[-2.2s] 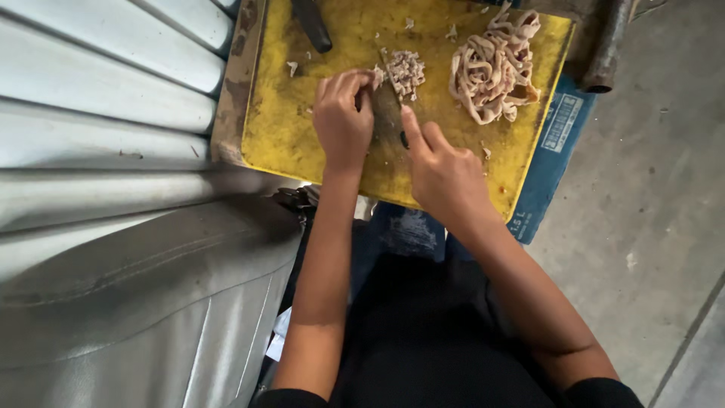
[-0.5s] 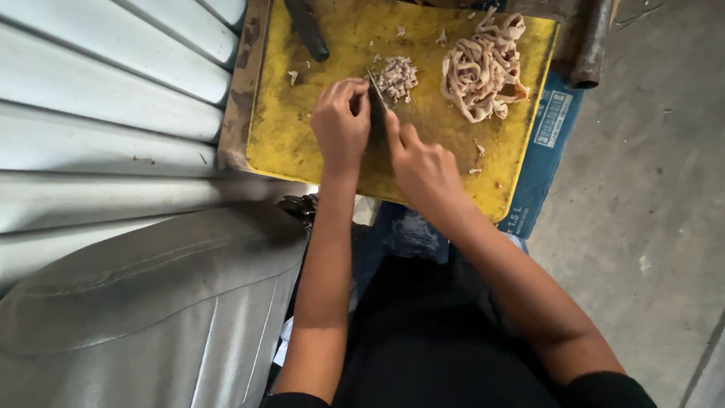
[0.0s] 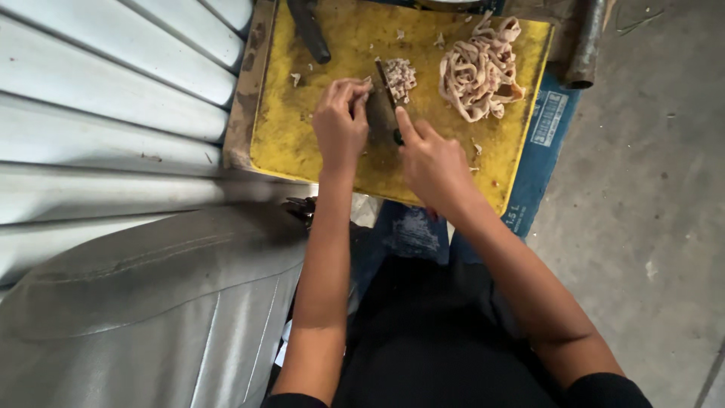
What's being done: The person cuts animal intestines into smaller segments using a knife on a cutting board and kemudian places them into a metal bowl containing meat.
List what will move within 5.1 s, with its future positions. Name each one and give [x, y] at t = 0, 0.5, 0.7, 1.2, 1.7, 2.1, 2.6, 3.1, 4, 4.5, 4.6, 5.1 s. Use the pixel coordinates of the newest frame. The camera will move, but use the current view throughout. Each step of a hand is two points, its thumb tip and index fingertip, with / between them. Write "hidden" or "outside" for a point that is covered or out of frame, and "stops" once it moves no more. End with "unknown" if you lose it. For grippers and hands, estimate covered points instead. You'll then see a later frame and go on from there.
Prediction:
broad-bladed kitchen knife: [386, 104] [381, 111] [380, 109] [383, 116] [383, 116] [379, 111] [383, 113] [378, 115] [384, 104] [377, 114] [375, 110] [379, 117]
right hand: [402, 151]/[402, 108] [402, 163]/[397, 119] [409, 165]/[394, 116] [411, 170]/[399, 125] [410, 175]/[397, 126] [404, 163]/[392, 120] [412, 167]/[398, 121] [406, 172]/[393, 126] [409, 153]/[397, 110] [406, 170]/[392, 125] [402, 164]/[389, 119] [412, 172]/[397, 127]

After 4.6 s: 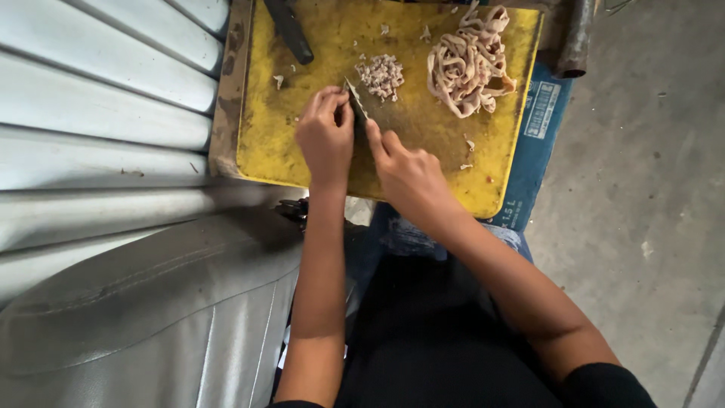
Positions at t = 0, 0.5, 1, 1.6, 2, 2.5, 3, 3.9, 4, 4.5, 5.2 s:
broad-bladed kitchen knife: [361, 113] [366, 120] [362, 114] [358, 113] [382, 103] [376, 105] [372, 113] [375, 105] stops
small bunch of intestine strands: [344, 91] [346, 97] [345, 96] [346, 95] [350, 95] [362, 85] [357, 86] [361, 83] [356, 84] stops
left hand: [344, 103]/[343, 98] [344, 105]/[342, 102] [343, 107]/[341, 101] [344, 103]/[342, 99] [346, 102]/[344, 95] [357, 95]/[353, 89] [357, 95]/[356, 90] [357, 94]/[354, 90] [357, 96]/[353, 90] [357, 93]/[354, 89] [352, 92]/[352, 89]
right hand: [392, 166]/[376, 122] [403, 173]/[384, 128] [393, 170]/[377, 123] [388, 165]/[374, 119] [411, 153]/[393, 104] [403, 158]/[391, 112] [399, 164]/[383, 121] [408, 164]/[390, 112] [406, 161]/[389, 115] [389, 152]/[378, 109] [391, 154]/[385, 110]

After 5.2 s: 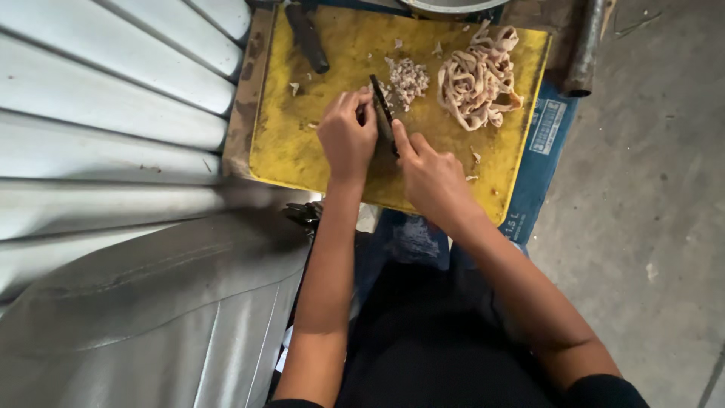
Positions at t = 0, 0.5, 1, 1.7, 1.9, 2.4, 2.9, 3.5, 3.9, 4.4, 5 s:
broad-bladed kitchen knife: [385, 114] [380, 106] [390, 109] [382, 108] [393, 130] [391, 121] [381, 105] [384, 118] [385, 127] [376, 106] [387, 127]
right hand: [402, 162]/[399, 119] [401, 155]/[392, 112] [415, 163]/[405, 114] [400, 159]/[392, 116] [426, 188]/[412, 144] [422, 173]/[405, 124] [402, 149]/[391, 108] [416, 169]/[400, 123] [414, 181]/[399, 133] [392, 151]/[383, 112] [416, 178]/[401, 133]

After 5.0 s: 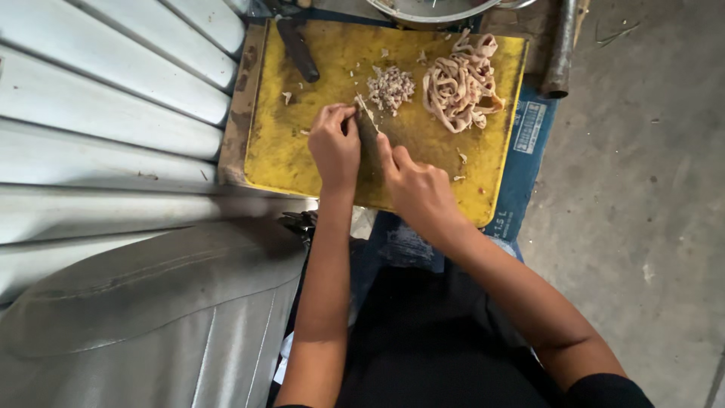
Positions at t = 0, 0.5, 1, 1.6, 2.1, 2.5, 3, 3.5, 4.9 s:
broad-bladed kitchen knife: [372, 127] [363, 105] [367, 126] [370, 132] [367, 121] [369, 128] [365, 121] [367, 127] [366, 129]
right hand: [402, 176]/[386, 132] [393, 149]/[376, 107] [405, 179]/[384, 133] [400, 174]/[383, 137] [408, 172]/[385, 127] [404, 174]/[382, 132] [391, 166]/[378, 128] [399, 176]/[382, 132] [399, 178]/[382, 134]

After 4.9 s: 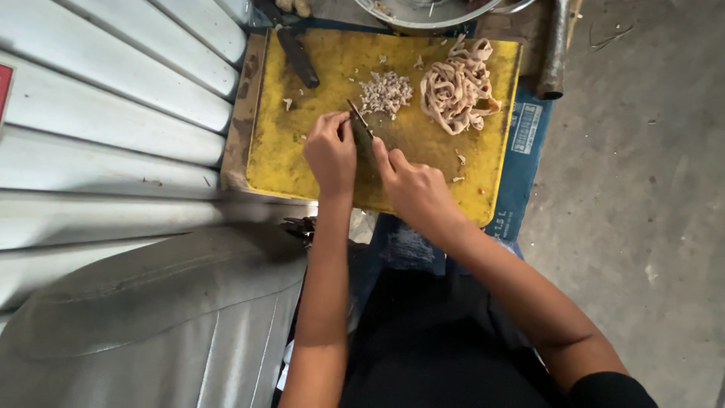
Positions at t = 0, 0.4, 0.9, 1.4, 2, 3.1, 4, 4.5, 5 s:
right hand: [398, 180]/[382, 136] [386, 174]/[374, 138] [405, 191]/[391, 152] [408, 164]/[389, 125] [392, 172]/[374, 130] [406, 170]/[393, 131] [393, 162]/[377, 123] [405, 181]/[386, 136] [392, 172]/[378, 135]

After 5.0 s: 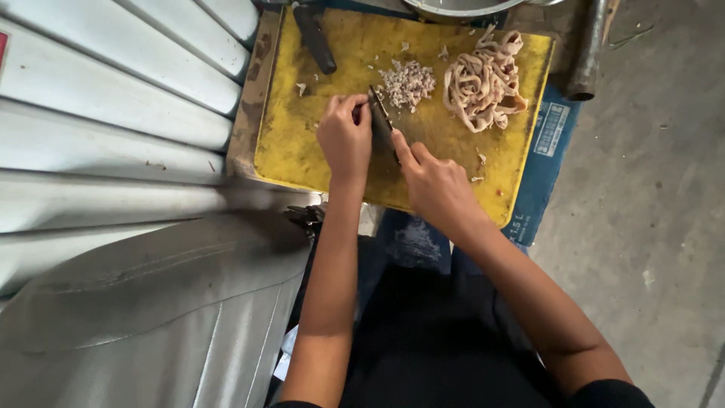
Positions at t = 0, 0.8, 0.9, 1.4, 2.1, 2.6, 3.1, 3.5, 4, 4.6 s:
broad-bladed kitchen knife: [384, 121] [387, 122] [386, 122] [380, 111] [384, 126] [385, 124] [394, 115] [383, 124] [393, 133] [382, 133]
left hand: [366, 104]/[364, 97] [363, 107]/[364, 101] [363, 108]/[362, 103] [365, 106]/[366, 102] [364, 105]/[363, 103] [366, 107]/[364, 104] [362, 110]/[366, 103] [362, 108]/[358, 109] [366, 107]/[356, 113] [361, 107]/[354, 115]
right hand: [409, 171]/[398, 131] [412, 172]/[401, 129] [408, 171]/[401, 129] [397, 156]/[389, 117] [420, 180]/[403, 134] [418, 177]/[399, 129] [413, 159]/[407, 120] [416, 174]/[400, 130] [429, 185]/[413, 140] [411, 183]/[398, 143]

